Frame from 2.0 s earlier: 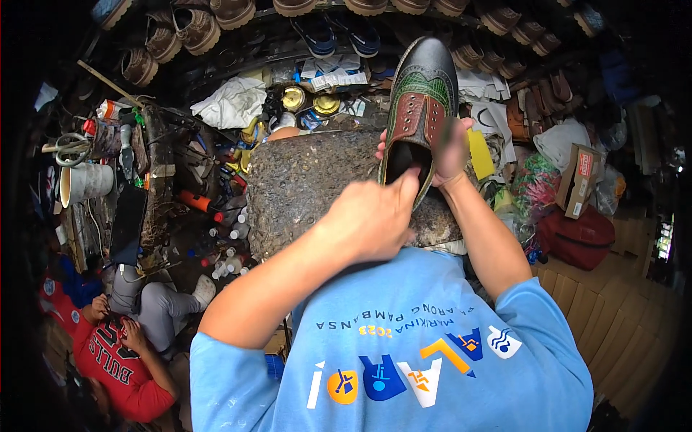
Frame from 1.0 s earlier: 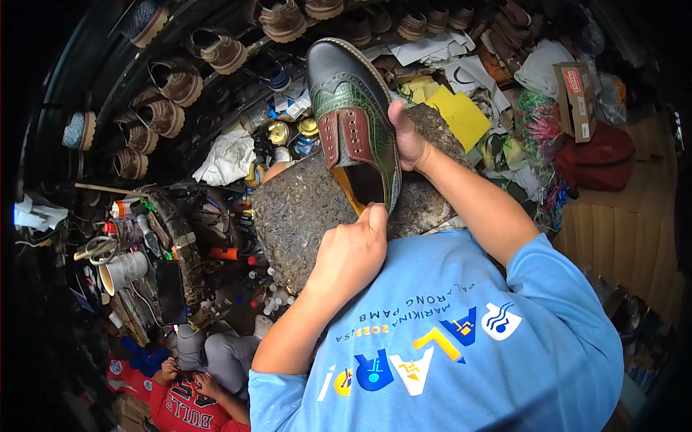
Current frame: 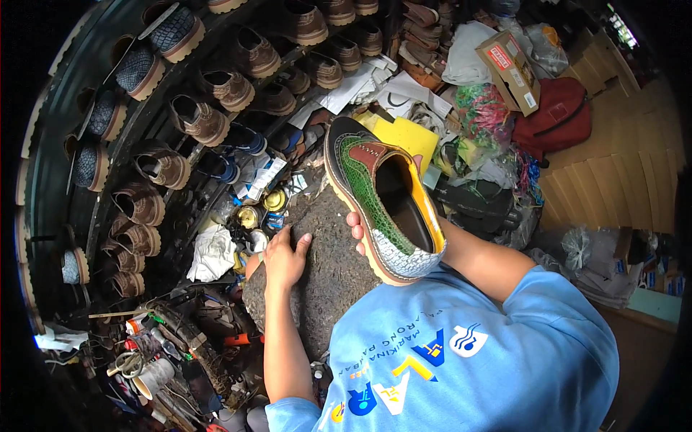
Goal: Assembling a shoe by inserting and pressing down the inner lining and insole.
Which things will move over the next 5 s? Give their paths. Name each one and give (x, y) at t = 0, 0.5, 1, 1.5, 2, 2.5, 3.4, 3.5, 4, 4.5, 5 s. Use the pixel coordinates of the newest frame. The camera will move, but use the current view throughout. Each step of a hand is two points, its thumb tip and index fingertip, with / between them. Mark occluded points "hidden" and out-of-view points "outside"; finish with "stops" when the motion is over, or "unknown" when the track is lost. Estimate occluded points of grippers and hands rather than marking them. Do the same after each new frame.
green, brown and black brogue shoe: (383, 200) (337, 205) (313, 218) (311, 213) (158, 285) (65, 246) (75, 240) stops
green, brown and black brogue shoe: (89, 165) (89, 165) (89, 165) (89, 165) (89, 165) (89, 165) (96, 229) (122, 258) (317, 217) stops
black leather heel insole: (71, 162) (71, 162) (71, 162) (71, 162) (71, 162) (71, 162) (63, 256) (97, 299) (262, 312) (312, 336) (312, 336)
left hand: (307, 236)/(284, 228) (362, 268)/(359, 247) (343, 269)/(341, 242) (340, 313)/(289, 280) (233, 328)/(192, 349) (71, 252)/(59, 268) (86, 264)/(88, 260) (133, 312)/(129, 309) (274, 336)/(276, 338) (334, 321)/(332, 301) (344, 307)/(344, 297)
right hand: (419, 158)/(350, 191) (396, 174)/(317, 187) (336, 199)/(294, 205) (343, 158)/(286, 194) (292, 267)/(271, 247) outside/(336, 431) (317, 420)/(314, 408) (303, 357)/(292, 352) (353, 180)/(296, 223) (339, 196)/(301, 219) (334, 192)/(298, 217)

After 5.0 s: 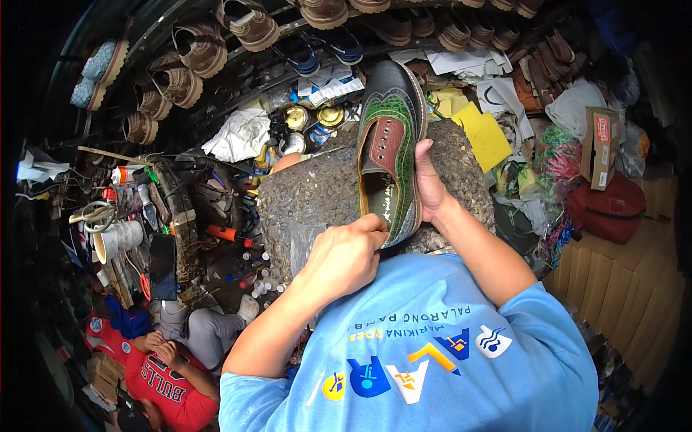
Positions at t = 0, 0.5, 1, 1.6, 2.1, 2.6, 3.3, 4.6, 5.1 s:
green, brown and black brogue shoe: (391, 154) (387, 155) (385, 156) (385, 154) (376, 157) (378, 164) (374, 169) (376, 131) (376, 131)
black leather heel insole: (306, 244) (306, 244) (306, 244) (306, 244) (306, 244) (306, 244) (306, 244) (319, 258) (399, 204)
left hand: (370, 255)/(374, 245) (348, 232)/(365, 195) (360, 232)/(374, 207) (373, 184)/(380, 169) (394, 149)/(394, 123) (375, 200)/(388, 179) (387, 266)/(400, 230) (311, 267)/(289, 246) (364, 214)/(296, 133)
right hand: (429, 140)/(369, 143) (421, 128)/(364, 141) (422, 122)/(364, 139) (415, 135)/(366, 144) (400, 154)/(371, 145) (408, 170)/(365, 154) (444, 137)/(364, 160) (468, 151)/(456, 152) (503, 164)/(380, 138)

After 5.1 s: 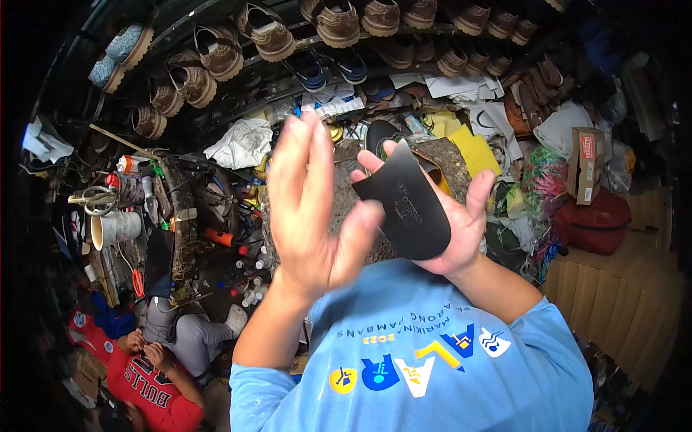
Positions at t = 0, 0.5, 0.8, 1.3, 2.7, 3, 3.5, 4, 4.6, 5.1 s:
green, brown and black brogue shoe: (387, 138) (387, 138) (387, 138) (387, 138) (387, 138) (387, 138) (387, 138) (387, 138) (387, 138) (410, 188)
black leather heel insole: (405, 202) (413, 193) (387, 211) (382, 239) (370, 213) (365, 210) (365, 209) (363, 218) (361, 244) (186, 204)
left hand: (377, 207)/(324, 127) (343, 200)/(330, 172) (355, 205)/(352, 208) (350, 227)/(344, 228) (335, 225)/(327, 226) (333, 223)/(321, 226) (329, 226)/(323, 226) (332, 259)/(315, 215) (320, 272)/(335, 244) (177, 229)/(188, 201)
right hand: (497, 168)/(388, 145) (481, 158)/(399, 131) (418, 181)/(383, 154) (394, 200)/(377, 167) (411, 197)/(382, 167) (366, 246)/(380, 187) (374, 252)/(375, 190) (369, 254)/(367, 206) (377, 269)/(356, 224) (431, 252)/(442, 234)

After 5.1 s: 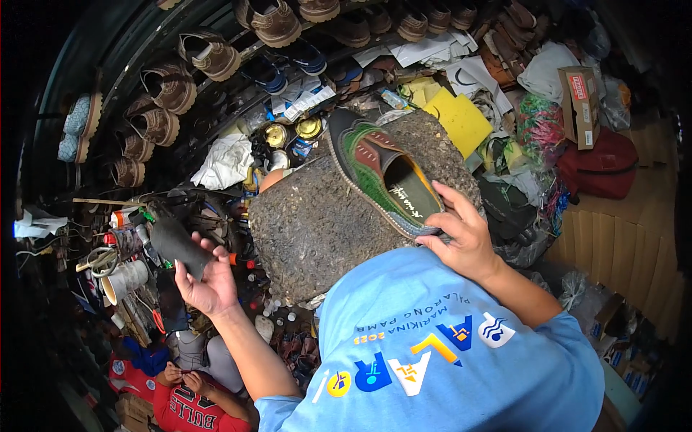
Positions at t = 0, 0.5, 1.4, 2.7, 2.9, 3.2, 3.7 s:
green, brown and black brogue shoe: (386, 176) (349, 214) (370, 219) (349, 215) stops
black leather heel insole: (178, 244) (181, 256) (394, 202) (405, 215) (400, 220) (394, 227) (382, 229)
left hand: (178, 267)/(182, 237) (199, 276)/(185, 249) (355, 209)/(366, 208) (380, 241)/(378, 234) (380, 245)/(375, 244) (376, 251)/(370, 246) (370, 248)/(364, 242)
right hand: (424, 237)/(431, 217) (435, 220)/(418, 181) (414, 227)/(416, 207) (417, 242)/(414, 202) (415, 248)/(414, 209) (412, 255)/(411, 215) (414, 250)/(406, 227)

